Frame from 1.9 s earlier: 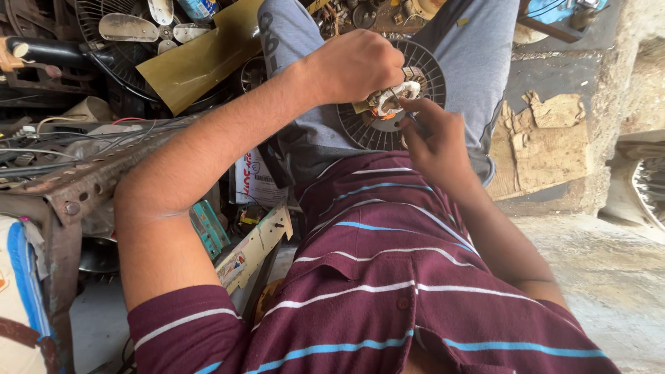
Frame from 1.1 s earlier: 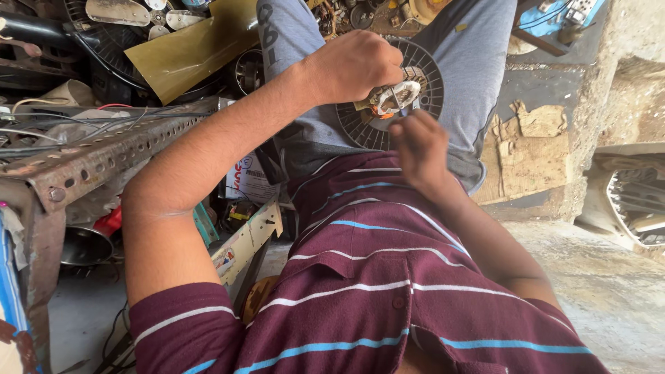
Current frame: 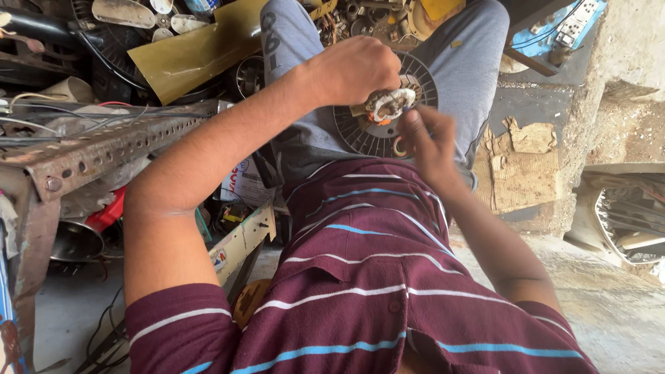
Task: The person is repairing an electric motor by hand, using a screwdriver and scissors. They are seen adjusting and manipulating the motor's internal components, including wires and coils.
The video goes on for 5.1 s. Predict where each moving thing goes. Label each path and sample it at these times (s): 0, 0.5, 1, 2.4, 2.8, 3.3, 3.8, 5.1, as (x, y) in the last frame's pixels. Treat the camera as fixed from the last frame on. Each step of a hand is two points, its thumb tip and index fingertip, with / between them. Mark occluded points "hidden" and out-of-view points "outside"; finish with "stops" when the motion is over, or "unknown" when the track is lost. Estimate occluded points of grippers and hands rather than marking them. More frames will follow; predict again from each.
blue-handled screwdriver: (404, 109) (395, 110) (386, 110) hidden (382, 112) (385, 113) (384, 113) (430, 122)
left hand: (373, 79)/(376, 89) (371, 77)/(377, 87) (368, 83)/(379, 93) (368, 77)/(377, 87) (364, 77)/(372, 90) (367, 84)/(380, 93) (364, 80)/(375, 90) (403, 104)/(369, 48)
right hand: (403, 119)/(395, 135) (389, 124)/(390, 135) (384, 122)/(384, 120) (376, 130)/(385, 135) (377, 123)/(380, 123) (382, 135)/(377, 128) (381, 119)/(382, 138) (429, 139)/(429, 128)

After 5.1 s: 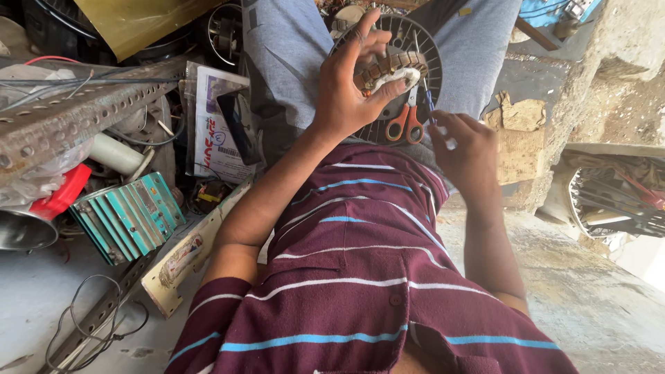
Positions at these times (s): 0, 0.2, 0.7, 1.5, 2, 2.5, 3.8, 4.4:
orange-handled scissors: (408, 112) (408, 112) (408, 112) (425, 100) (420, 87) (418, 87) (419, 82) (439, 115)
left hand: (405, 85)/(372, 16) (403, 71)/(367, 10) (409, 70)/(373, 15) (409, 69)/(389, 28) (410, 67)/(391, 31) (410, 69)/(390, 25) (409, 69)/(386, 21) (407, 85)/(365, 22)
right hand: (428, 125)/(430, 112) (404, 134)/(411, 115) (396, 140)/(424, 97) (412, 129)/(431, 122) (412, 111)/(436, 111) (413, 112)/(442, 114) (412, 107)/(437, 105) (427, 136)/(444, 131)

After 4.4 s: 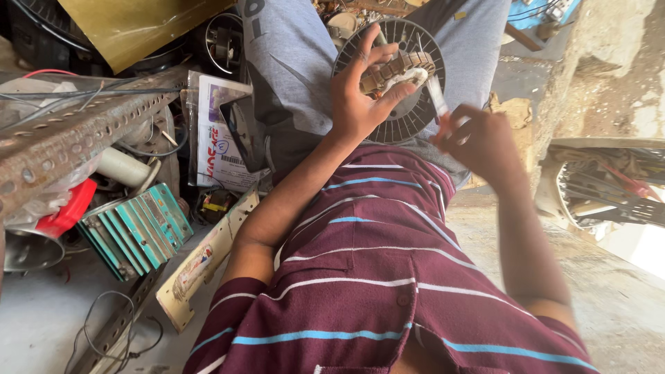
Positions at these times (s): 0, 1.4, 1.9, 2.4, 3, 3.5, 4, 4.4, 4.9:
motor stator with coils: (397, 75) (401, 77) (399, 83) (400, 80) (402, 78) (405, 78) (407, 83) (408, 77) (414, 71)
orange-handled scissors: (443, 114) (421, 126) stops
blue-handled screwdriver: hidden (426, 67) (426, 67) (426, 67) (426, 67) (426, 67) (426, 67) (426, 67) (489, 79)
left hand: (415, 86)/(375, 27) (427, 85)/(403, 23) (423, 99)/(398, 35) (423, 102)/(402, 36) (423, 101)/(403, 36) (421, 94)/(426, 58) (422, 88)/(406, 89) (423, 86)/(405, 90) (419, 86)/(404, 83)
right hand: (432, 135)/(448, 130) (426, 84)/(431, 65) (421, 92)/(423, 80) (419, 96)/(421, 77) (425, 94)/(425, 78) (419, 83)/(418, 76) (420, 93)/(419, 83) (446, 80)/(444, 70) (484, 85)/(480, 90)

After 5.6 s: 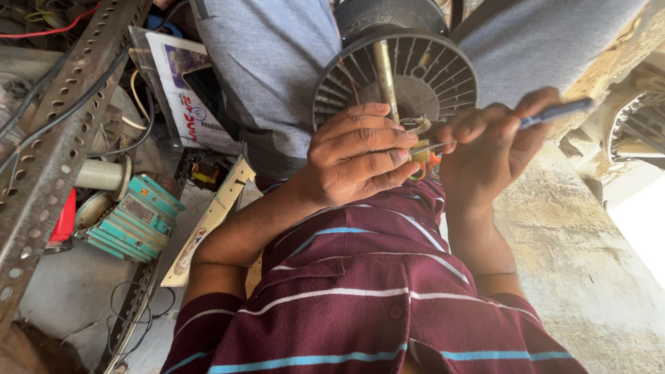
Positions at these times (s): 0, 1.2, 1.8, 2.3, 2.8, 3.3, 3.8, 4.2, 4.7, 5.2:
blue-handled screwdriver: (509, 125) (502, 120) (499, 123) (496, 124) (498, 128) (501, 129) (503, 128) (499, 127) (489, 113) (474, 104)
left hand: (418, 174)/(404, 158) (415, 171)/(401, 155) (416, 171)/(386, 156) (417, 171)/(385, 156) (418, 174)/(389, 157) (424, 172)/(389, 159) (424, 185)/(403, 157) (424, 171)/(399, 158) (422, 173)/(396, 161) (415, 184)/(416, 158)
right hand: (516, 117)/(517, 115) (498, 110)/(505, 107) (501, 113)/(507, 107) (502, 116)/(508, 110) (501, 118)/(514, 104) (522, 105)/(543, 84) (509, 114)/(537, 92) (503, 107)/(523, 95) (496, 92)/(502, 96) (465, 125)/(486, 94)

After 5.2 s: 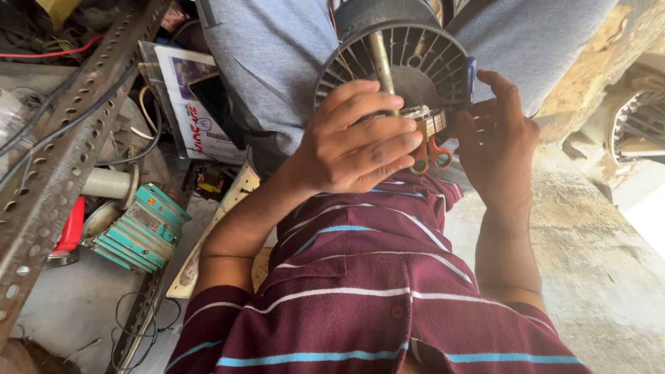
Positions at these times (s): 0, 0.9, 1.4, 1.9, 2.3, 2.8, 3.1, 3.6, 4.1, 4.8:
motor stator with coils: (418, 123) (389, 124) (393, 117) (391, 119) (398, 123) (388, 133) (387, 99) (359, 93) (377, 89) (384, 104)
left hand: (419, 168)/(418, 139) (408, 120)/(413, 116) (410, 110)/(413, 107) (413, 113)/(414, 103) (411, 121)/(415, 99) (383, 139)/(415, 94) (400, 51)/(427, 21) (376, 37)/(371, 28) (395, 46)/(390, 32) (420, 45)/(418, 40)
right hand: (464, 113)/(482, 80) (417, 117)/(426, 117) (422, 109)/(427, 104) (419, 113)/(424, 107) (397, 128)/(408, 109) (393, 131)/(403, 110) (399, 106)/(410, 89) (392, 88)/(407, 75) (403, 78)/(433, 59) (413, 89)/(444, 84)

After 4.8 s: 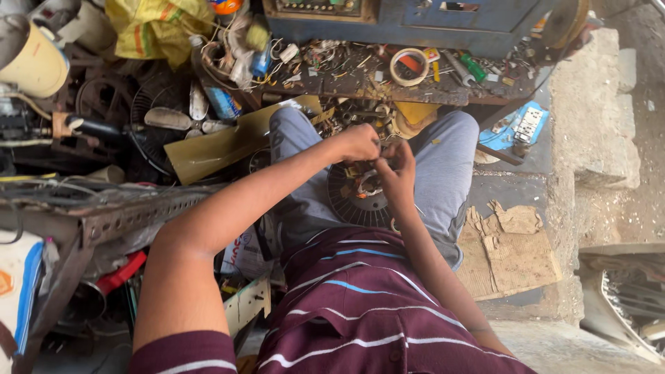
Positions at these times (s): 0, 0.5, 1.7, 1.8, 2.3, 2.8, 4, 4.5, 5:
motor stator with coils: (366, 179) (367, 180) (370, 179) (370, 180) (372, 178) (374, 179) (377, 185) (389, 200) (385, 189)
left hand: (379, 154)/(378, 156) (390, 150)/(390, 155) (388, 153)/(382, 157) (388, 146)/(378, 150) (370, 177)/(363, 165) (375, 189)/(359, 164) (383, 208)/(378, 182) (357, 190)/(364, 180) (351, 174)/(350, 169)
right hand: (375, 153)/(387, 146) (379, 155)/(394, 142) (383, 159)/(401, 148) (382, 159)/(398, 149) (385, 162)/(380, 158) (387, 185)/(379, 158) (382, 193)/(390, 169) (394, 199)/(423, 177) (408, 164)/(407, 172)

